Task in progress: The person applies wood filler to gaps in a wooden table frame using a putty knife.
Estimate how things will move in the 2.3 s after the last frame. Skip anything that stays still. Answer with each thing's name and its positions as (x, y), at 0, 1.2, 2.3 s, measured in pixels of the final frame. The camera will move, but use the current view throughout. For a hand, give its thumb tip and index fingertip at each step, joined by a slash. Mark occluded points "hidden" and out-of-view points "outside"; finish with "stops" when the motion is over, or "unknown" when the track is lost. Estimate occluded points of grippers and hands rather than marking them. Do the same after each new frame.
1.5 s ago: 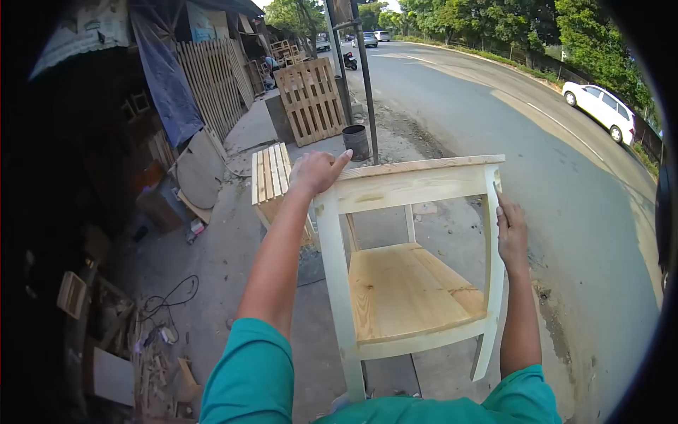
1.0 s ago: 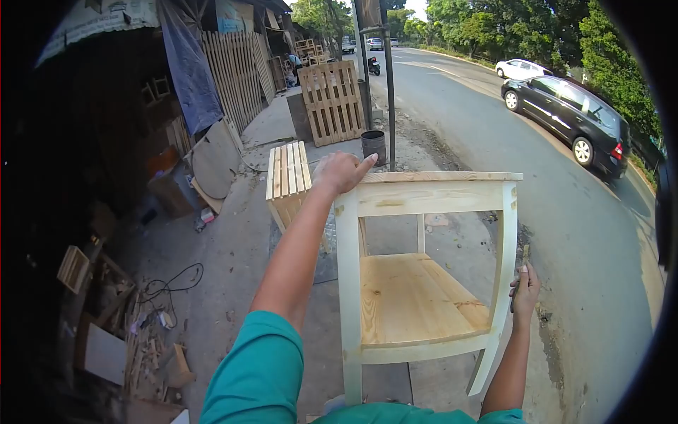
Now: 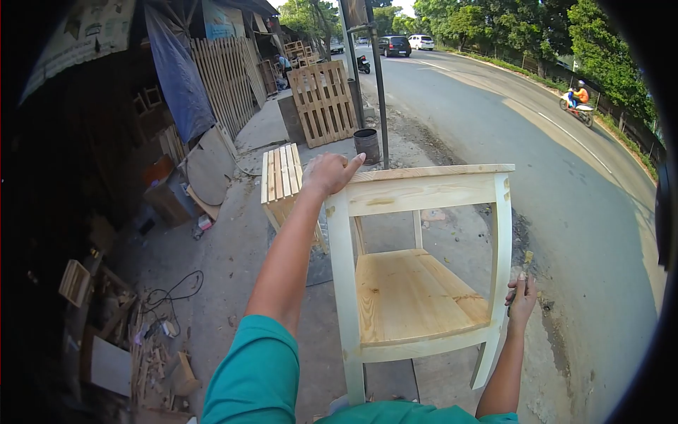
light wooden table with lower shelf: (417, 269) (418, 270) (430, 285)
green-handled putty knife: (524, 273) (536, 285) (508, 347)
right hand: (523, 275)/(517, 275) (535, 285)/(528, 288) (499, 343)/(504, 341)

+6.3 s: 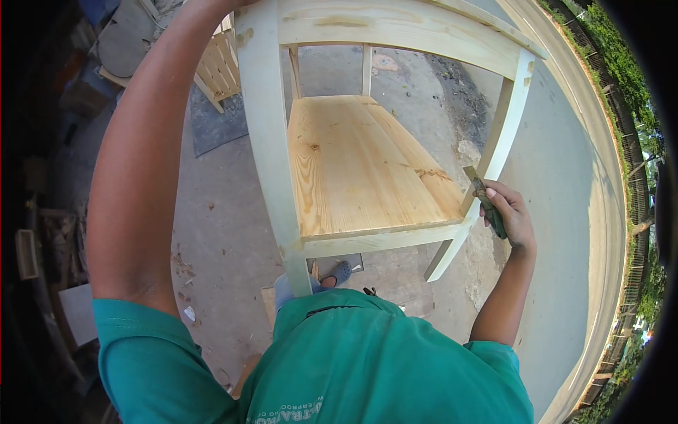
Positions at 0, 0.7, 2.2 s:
light wooden table with lower shelf: (366, 143) (383, 144) (390, 139)
green-handled putty knife: (484, 199) (499, 222) (494, 241)
right hand: (491, 194)/(480, 190) (495, 219)/(489, 212) (494, 234)/(493, 225)

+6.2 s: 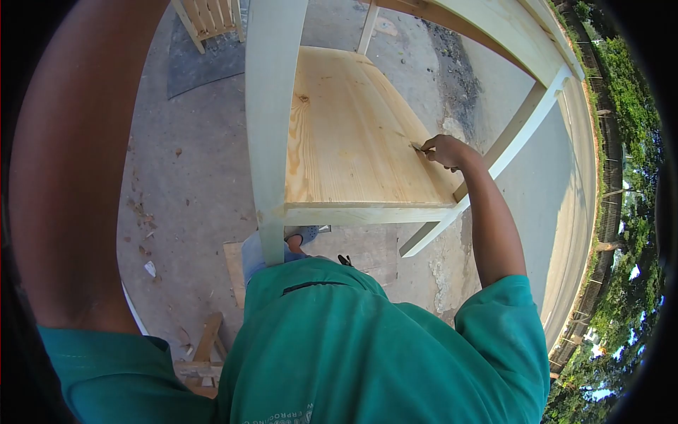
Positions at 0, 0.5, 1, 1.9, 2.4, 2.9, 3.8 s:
light wooden table with lower shelf: hidden hidden hidden (392, 98) (405, 106) (388, 107) (301, 112)
green-handled putty knife: hidden hidden hidden (429, 189) (423, 211) (409, 236) (525, 5)

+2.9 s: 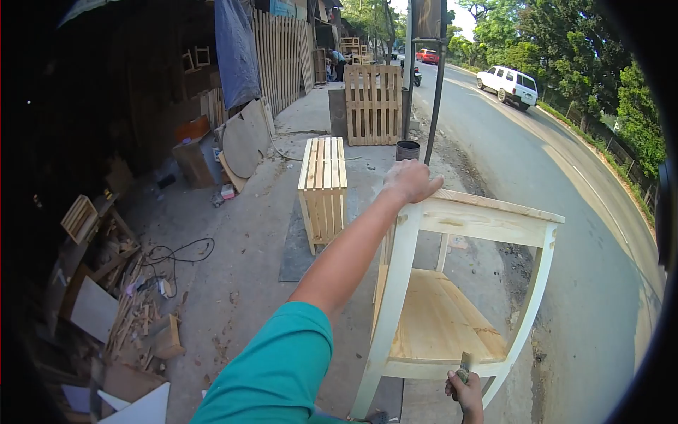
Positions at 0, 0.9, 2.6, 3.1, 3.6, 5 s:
light wooden table with lower shelf: (445, 295) (452, 309) (426, 363) stops
green-handled putty knife: (463, 372) (481, 233) hidden hidden hidden outside
left hand: (441, 179)/(421, 186) (445, 182)/(433, 208) (273, 365)/(271, 360) unknown
right hand: (450, 373)/(448, 382) (472, 216)/(472, 225) outside unknown

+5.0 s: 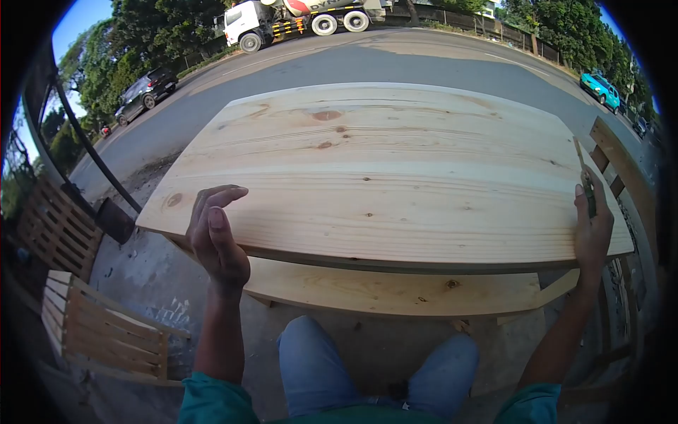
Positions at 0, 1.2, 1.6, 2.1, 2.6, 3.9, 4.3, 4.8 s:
light wooden table with lower shelf: (381, 191) (399, 191) (398, 190) (393, 192) (393, 190) stops
green-handled putty knife: (586, 180) (450, 244) (429, 209) (430, 206) (426, 191) (401, 186) (400, 170) (421, 207)
left hand: (213, 209)/(242, 195) (317, 87)/(304, 108) (325, 81)/(310, 108) (336, 66)/(319, 96) (335, 59)/(316, 89) stops
right hand: (582, 186)/(588, 167) (449, 261)/(456, 228) (427, 239)/(430, 210) (420, 223)/(430, 193) (417, 205)/(425, 180) (394, 193)/(401, 169) (392, 180)/(401, 158) (412, 216)/(422, 189)

